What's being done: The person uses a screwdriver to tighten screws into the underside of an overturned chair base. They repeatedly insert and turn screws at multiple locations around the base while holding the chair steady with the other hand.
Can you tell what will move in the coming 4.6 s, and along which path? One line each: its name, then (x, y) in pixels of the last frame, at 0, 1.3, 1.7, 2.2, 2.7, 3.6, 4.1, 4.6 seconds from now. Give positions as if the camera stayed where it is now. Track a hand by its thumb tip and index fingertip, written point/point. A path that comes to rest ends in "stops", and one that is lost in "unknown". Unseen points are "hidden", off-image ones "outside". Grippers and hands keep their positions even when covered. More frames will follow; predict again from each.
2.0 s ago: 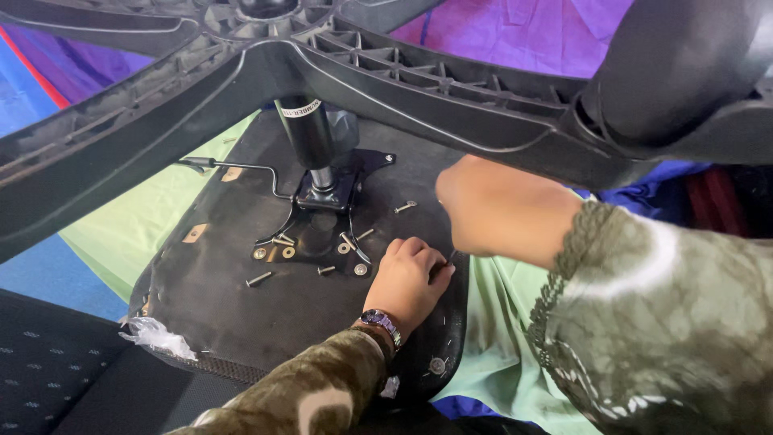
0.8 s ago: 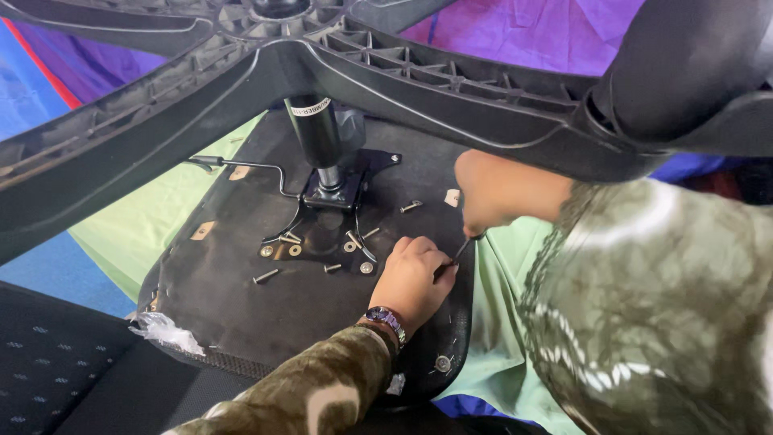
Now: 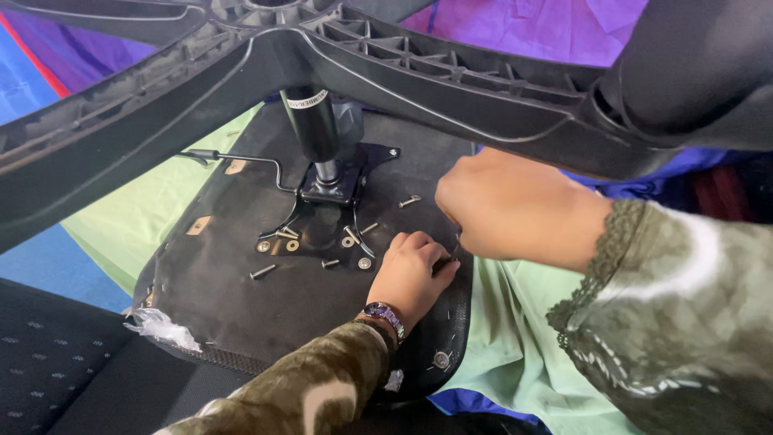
screwdriver with red and black handle: (459, 242) (462, 246) (467, 238) (474, 228) (470, 243) (468, 240) (480, 230) (463, 244)
right hand: (480, 230)/(469, 220) (482, 235)/(479, 229) (481, 232)/(483, 219) (483, 215)/(475, 209) (493, 233)/(491, 217) (480, 229)/(487, 214) (495, 236)/(489, 220) (483, 220)/(481, 215)

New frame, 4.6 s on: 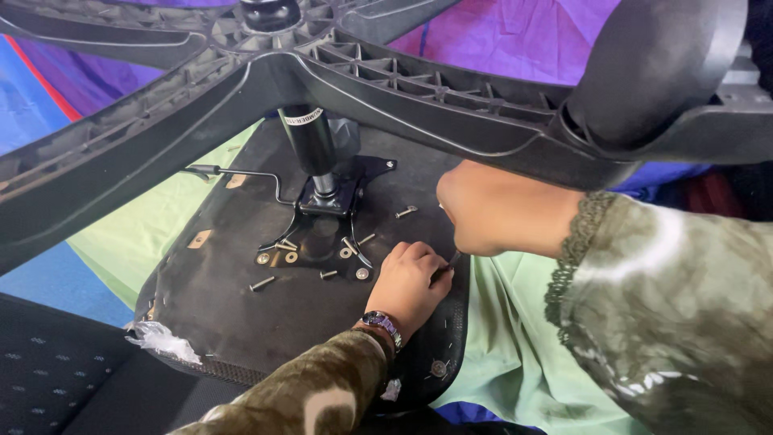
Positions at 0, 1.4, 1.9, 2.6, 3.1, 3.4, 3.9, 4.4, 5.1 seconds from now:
screwdriver with red and black handle: (458, 253) (466, 250) (463, 245) (478, 239) (464, 239) (474, 236) (460, 247) (460, 244) (467, 238)
right hand: (477, 229)/(475, 224) (481, 248)/(491, 225) (482, 238)/(474, 226) (494, 245)/(489, 219) (480, 236)/(486, 228) (472, 233)/(483, 222) (479, 238)/(469, 224) (465, 230)/(478, 212) (481, 239)/(473, 219)

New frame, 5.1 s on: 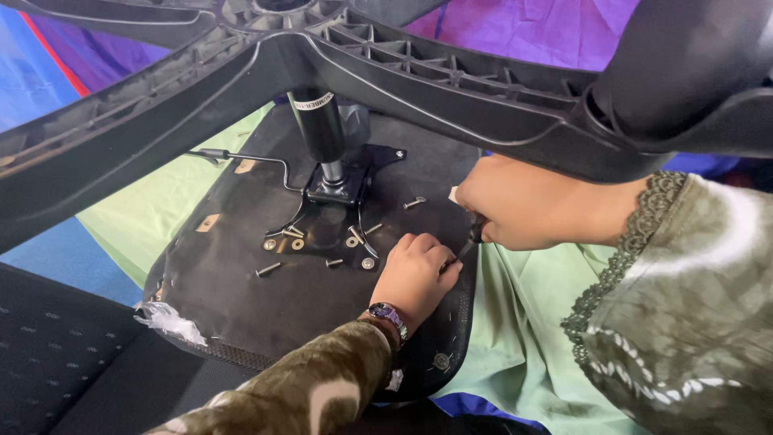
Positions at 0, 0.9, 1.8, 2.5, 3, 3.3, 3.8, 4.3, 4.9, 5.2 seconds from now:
screwdriver with red and black handle: (475, 231) (469, 248) (472, 237) (497, 234) (484, 234) (479, 236) (461, 248) (469, 237) (461, 248) (470, 238)
right hand: (488, 232)/(481, 212) (476, 223)/(482, 214) (461, 216)/(483, 210) (515, 244)/(514, 221) (499, 242)/(497, 223) (496, 241)/(488, 224) (470, 237)/(480, 215) (485, 233)/(484, 213) (482, 225)/(487, 210) (480, 231)/(482, 215)

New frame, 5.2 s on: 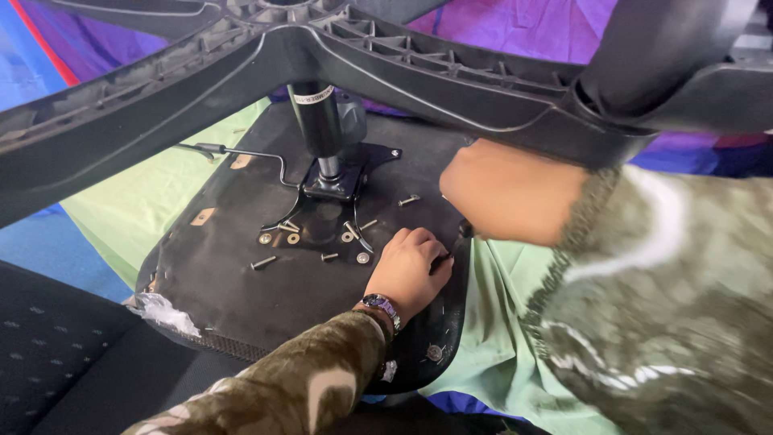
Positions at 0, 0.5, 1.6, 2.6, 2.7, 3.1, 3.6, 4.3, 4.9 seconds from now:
right hand: (475, 224)/(476, 209) (491, 210)/(482, 202) (478, 223)/(478, 222) (466, 218)/(467, 215) (467, 217)/(471, 216) (482, 226)/(478, 221) (482, 232)/(476, 212) (491, 234)/(492, 231) (480, 231)/(473, 211)

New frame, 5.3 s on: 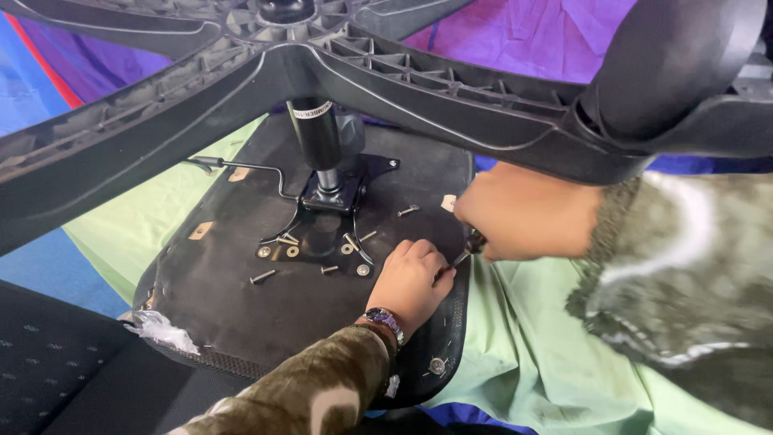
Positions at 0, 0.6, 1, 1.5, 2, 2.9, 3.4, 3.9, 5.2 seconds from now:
screwdriver with red and black handle: (475, 242) (457, 258) (464, 249) (462, 243) (458, 246) (463, 251) (460, 253) (459, 256) (465, 246)
right hand: (492, 251)/(490, 230) (490, 250)/(490, 243) (473, 252)/(492, 224) (478, 225)/(475, 225) (482, 239)/(473, 227) (493, 229)/(495, 229) (495, 254)/(489, 248) (473, 253)/(471, 224) (475, 246)/(489, 228)

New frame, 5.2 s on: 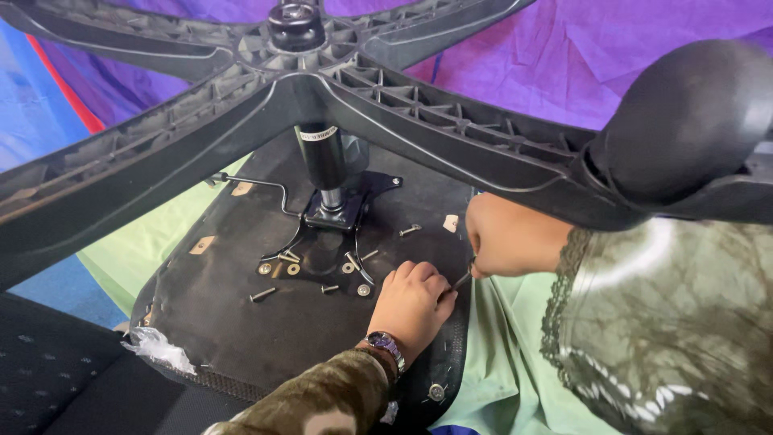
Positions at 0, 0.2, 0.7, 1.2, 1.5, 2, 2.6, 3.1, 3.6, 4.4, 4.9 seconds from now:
screwdriver with red and black handle: (469, 274) (477, 281) (463, 277) (465, 275) (480, 278) (516, 319) (506, 349) (453, 321) (481, 271) (477, 249) (558, 203)
silver screw: (409, 230) (409, 230) (409, 230) (409, 230) (409, 230) (409, 230) (409, 230) hidden hidden (416, 250) (415, 252)
left hand: (452, 295)/(445, 292) (454, 297)/(447, 295) (454, 300)/(444, 295) (454, 298)/(444, 296) (455, 298)/(447, 296) (454, 303)/(446, 294) (412, 274)/(413, 271) (414, 240)/(423, 223) (438, 245)/(443, 245) (421, 251)/(423, 251) (423, 253)/(426, 252)
right hand: (479, 274)/(493, 257) (489, 279)/(516, 269) (475, 256)/(477, 252) (491, 263)/(483, 258) (483, 278)/(511, 271) (516, 328)/(529, 326) (515, 351)/(506, 353) (455, 355)/(460, 318) (467, 291)/(475, 291) (483, 179)/(488, 173) (541, 111)/(554, 126)

